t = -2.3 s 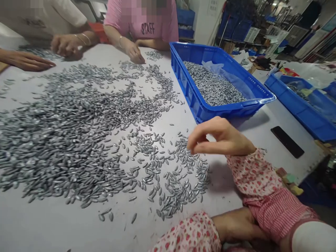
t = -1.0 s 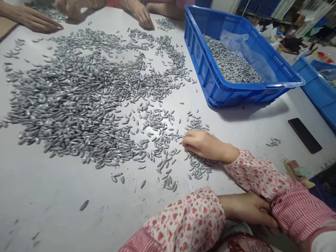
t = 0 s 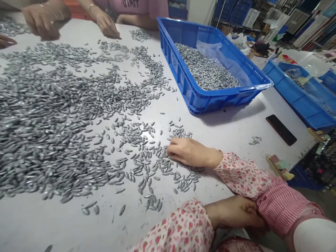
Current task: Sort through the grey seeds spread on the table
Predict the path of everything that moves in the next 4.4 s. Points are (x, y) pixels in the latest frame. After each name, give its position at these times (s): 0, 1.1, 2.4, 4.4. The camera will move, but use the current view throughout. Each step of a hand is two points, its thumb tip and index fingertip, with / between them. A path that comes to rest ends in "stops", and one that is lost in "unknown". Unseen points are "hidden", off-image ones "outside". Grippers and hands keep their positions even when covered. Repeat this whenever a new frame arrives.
small pile of grey seeds: (176, 161) (175, 162) (163, 153) (160, 158)
left hand: (273, 232)/(267, 229) (274, 229)/(267, 226) (270, 236)/(266, 225) (270, 228)/(265, 221)
right hand: (170, 155)/(172, 156) (176, 155)/(177, 158) (174, 168)/(172, 133) (192, 117)/(190, 114)

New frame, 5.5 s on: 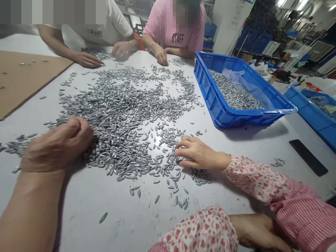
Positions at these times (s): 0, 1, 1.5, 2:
small pile of grey seeds: (193, 167) (199, 167) (184, 174) (197, 173)
left hand: (268, 201)/(276, 239) outside/(294, 250) unknown
right hand: (179, 165)/(177, 158) (209, 195)/(194, 158) (181, 217)/(169, 178) (195, 168)/(193, 162)

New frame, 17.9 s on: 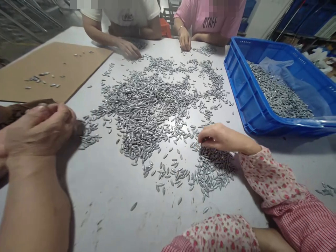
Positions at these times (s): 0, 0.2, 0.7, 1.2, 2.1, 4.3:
small pile of grey seeds: (214, 165) (214, 165) (213, 169) (209, 168) (212, 158) (226, 160)
right hand: (203, 143)/(201, 147) (209, 136)/(205, 139) (196, 151)/(198, 152) (185, 168)/(188, 169) (228, 195)/(222, 153) (307, 62)/(299, 61)

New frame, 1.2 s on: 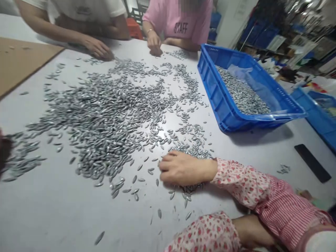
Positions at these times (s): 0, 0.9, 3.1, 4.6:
small pile of grey seeds: (189, 172) (192, 161) (200, 162) (200, 162)
left hand: (305, 246)/outside outside outside/(294, 250) outside/(307, 245)
right hand: (163, 177)/(168, 177) (211, 195)/(201, 154) (258, 69)/(253, 68) (197, 133)/(194, 125)

